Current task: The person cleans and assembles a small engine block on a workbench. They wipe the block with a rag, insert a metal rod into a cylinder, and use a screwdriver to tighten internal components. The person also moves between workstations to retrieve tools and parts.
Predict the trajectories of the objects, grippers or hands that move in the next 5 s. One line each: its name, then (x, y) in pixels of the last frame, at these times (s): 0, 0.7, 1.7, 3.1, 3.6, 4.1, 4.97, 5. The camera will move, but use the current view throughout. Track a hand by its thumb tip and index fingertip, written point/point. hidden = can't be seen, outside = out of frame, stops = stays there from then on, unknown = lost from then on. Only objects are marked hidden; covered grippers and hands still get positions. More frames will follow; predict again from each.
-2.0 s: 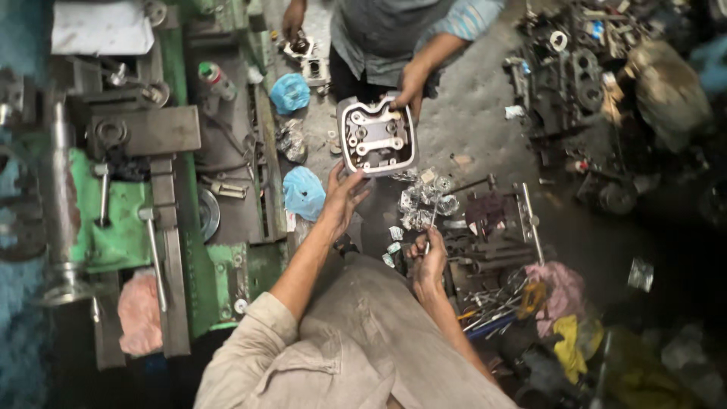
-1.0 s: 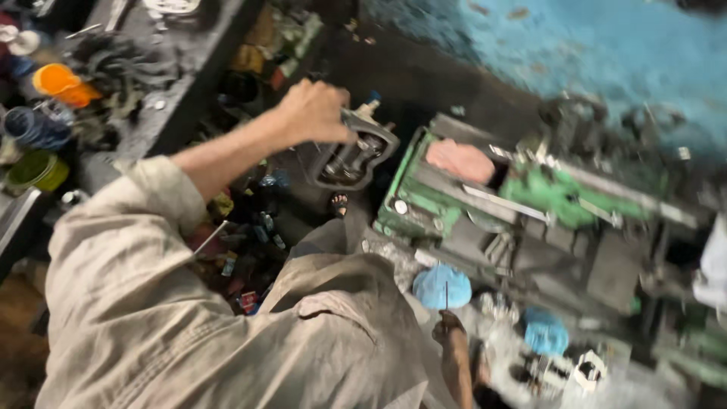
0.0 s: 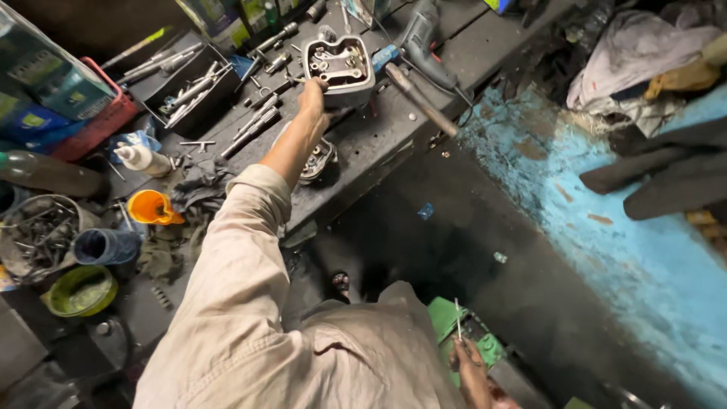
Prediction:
large finned cylinder head: (338, 70) (354, 55) stops
small silver cylinder head: (316, 160) (316, 160) (316, 160) (299, 169) stops
thin T-handle reamer tool: (459, 325) (504, 138) (346, 128) (345, 143) (341, 142) (337, 142) (313, 156) (311, 157)
left hand: (327, 69)/(328, 73) (346, 65)/(338, 63) (251, 183)/(247, 176) (265, 164)/(262, 158) (266, 161)/(262, 153) stops
right hand: (453, 330)/(447, 329) (505, 151)/(499, 146) (355, 140)/(348, 134) (352, 149)/(341, 141) (346, 147)/(337, 139) (342, 148)/(333, 141) (341, 155)/(311, 168) (342, 159)/(309, 173)

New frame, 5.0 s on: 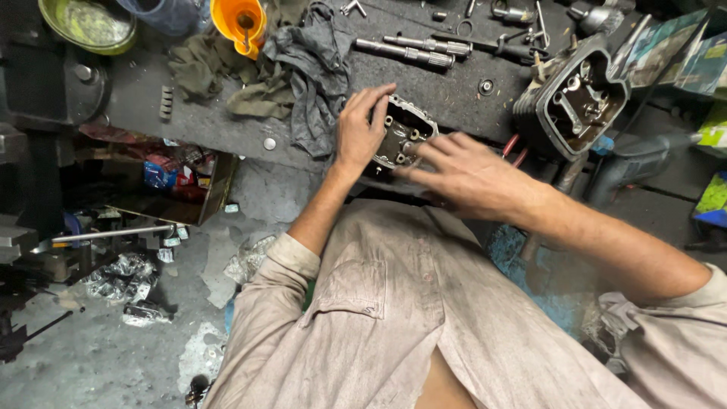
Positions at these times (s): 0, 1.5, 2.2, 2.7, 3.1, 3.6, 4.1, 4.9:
small silver cylinder head: (400, 134) (415, 127) (419, 133) (417, 137) (417, 136) (415, 136) stops
thin T-handle reamer tool: (420, 158) (443, 159) (439, 160) (436, 167) (444, 156) (435, 157) (430, 165) (427, 166)
left hand: (386, 100)/(392, 88) (411, 92)/(415, 84) (436, 121)/(436, 97) (430, 124)/(435, 106) (428, 122)/(432, 106) (428, 125)/(430, 110) stops
right hand: (440, 195)/(401, 170) (455, 211)/(434, 212) (455, 218)/(431, 210) (457, 230)/(430, 216) (459, 168)/(472, 145) (436, 199)/(424, 175) (451, 219)/(425, 213) (443, 226)/(421, 221)

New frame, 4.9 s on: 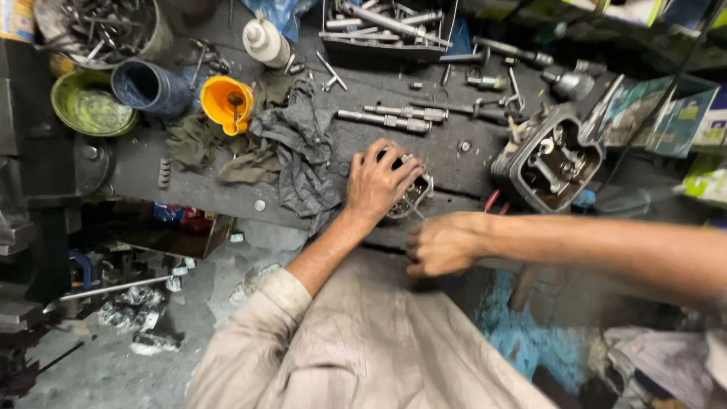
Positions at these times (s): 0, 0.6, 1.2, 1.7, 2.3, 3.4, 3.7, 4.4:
small silver cylinder head: (403, 185) (398, 188) (398, 193) stops
thin T-handle reamer tool: (419, 215) (414, 224) (417, 228) (405, 230) (408, 233) (404, 240) (405, 225) (404, 228)
left hand: (419, 172)/(415, 163) (409, 180)/(413, 166) (418, 187)/(416, 171) (417, 188)/(414, 174) (419, 190)/(414, 175) (412, 190)/(411, 177) (411, 188)/(412, 174) (404, 186)/(409, 176)
right hand: (435, 273)/(413, 268) (421, 244)/(426, 231) (443, 287)/(433, 279) (408, 251)/(407, 249) (417, 250)/(418, 239) (400, 250)/(410, 232) (424, 282)/(399, 279) (407, 286)/(384, 280)

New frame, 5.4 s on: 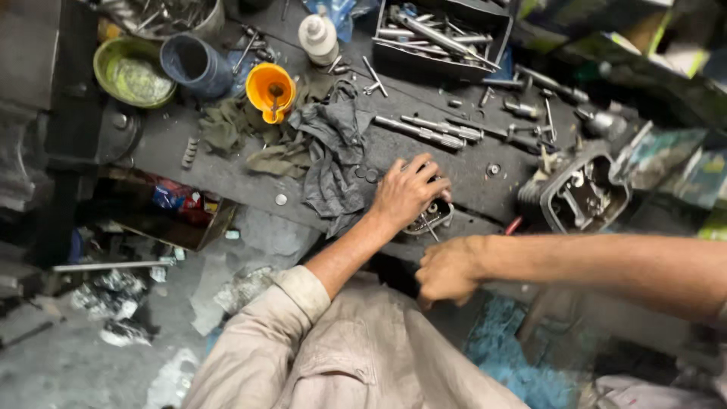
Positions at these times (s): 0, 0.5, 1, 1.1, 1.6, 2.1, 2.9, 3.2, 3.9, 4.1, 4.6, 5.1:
left hand: (444, 194)/(446, 182) (442, 200)/(445, 187) (435, 194)/(443, 184) (432, 194)/(444, 184) (436, 195)/(443, 185) (437, 200)/(443, 189) (425, 202)/(438, 193) (431, 196)/(439, 190) (428, 199)/(439, 190) (427, 197)/(440, 187) (427, 200)/(438, 188) (429, 194)/(438, 184)
right hand: (445, 288)/(428, 292) (441, 262)/(461, 254) (439, 305)/(416, 295) (424, 283)/(420, 255) (434, 302)/(412, 297) (439, 265)/(465, 250) (439, 266)/(460, 248) (417, 299)/(399, 290) (434, 269)/(457, 255) (420, 306)/(391, 292) (454, 281)/(476, 253) (437, 306)/(407, 299)

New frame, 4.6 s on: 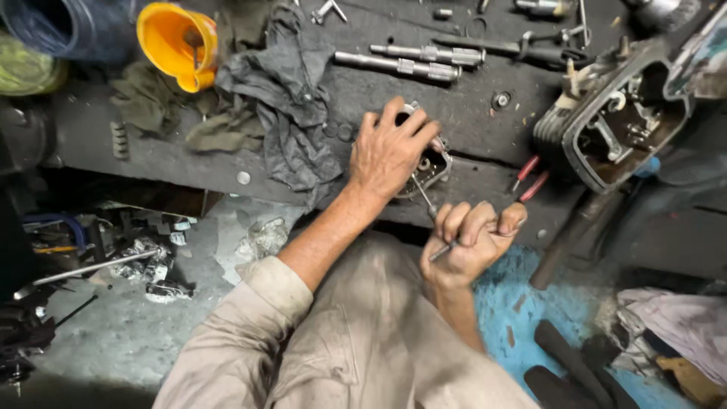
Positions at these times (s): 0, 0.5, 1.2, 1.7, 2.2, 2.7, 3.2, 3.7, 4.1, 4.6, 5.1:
small silver cylinder head: (418, 157) (418, 152) (417, 156) (417, 156) (416, 153) (416, 157) (416, 155) (414, 153) (414, 155) (405, 151) (404, 142)
thin T-handle reamer tool: (432, 209) (427, 196) (431, 207) (429, 214) (427, 197) (432, 222) (423, 197) (425, 205) (423, 197) (430, 217) (436, 222)
left hand: (424, 143)/(436, 126) (426, 135)/(436, 121) (426, 135)/(433, 122) (429, 139)/(431, 128) (430, 132)/(428, 121) (426, 134)/(426, 125) (428, 137)/(428, 124) (418, 133)/(431, 121) (427, 137)/(427, 125) (422, 132)/(427, 118) (423, 124)/(425, 112)
right hand: (458, 249)/(484, 210) (444, 263)/(410, 259) (423, 268)/(396, 260) (455, 237)/(480, 206) (438, 258)/(411, 255) (435, 239)/(469, 223) (429, 268)/(410, 258) (416, 252)/(403, 251) (442, 265)/(424, 261) (440, 201)/(461, 182) (462, 209)/(459, 202)

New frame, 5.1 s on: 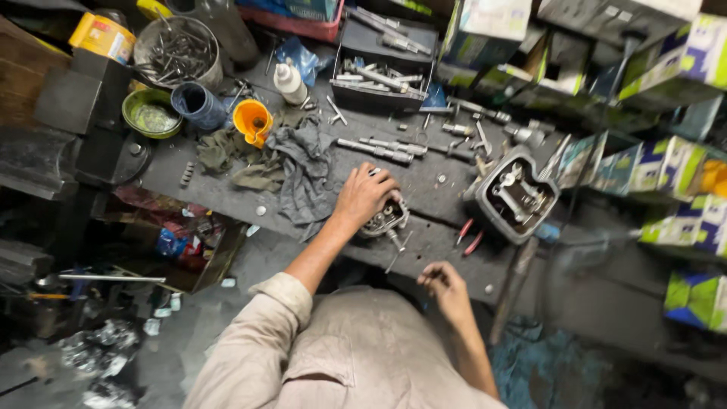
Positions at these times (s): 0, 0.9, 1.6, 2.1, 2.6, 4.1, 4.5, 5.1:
small silver cylinder head: (381, 208) (379, 205) (380, 212) (380, 212) (380, 213) (379, 205) (381, 204) (356, 203)
thin T-handle reamer tool: (395, 240) (395, 240) (394, 238) (402, 235) (400, 237) (393, 241) (388, 221) hidden
left hand: (394, 197)/(395, 188) (393, 189)/(395, 181) (393, 195)/(397, 185) (395, 196)/(397, 187) (393, 195)/(396, 186) (392, 238)/(385, 174) (394, 231)/(394, 178) (337, 165)/(377, 162)
right hand: (429, 278)/(426, 271) (432, 274)/(432, 266) (376, 276)/(410, 217) (375, 272)/(389, 228) (378, 264)/(387, 242) (416, 243)/(440, 200) (430, 256)/(452, 219) (436, 265)/(449, 232)

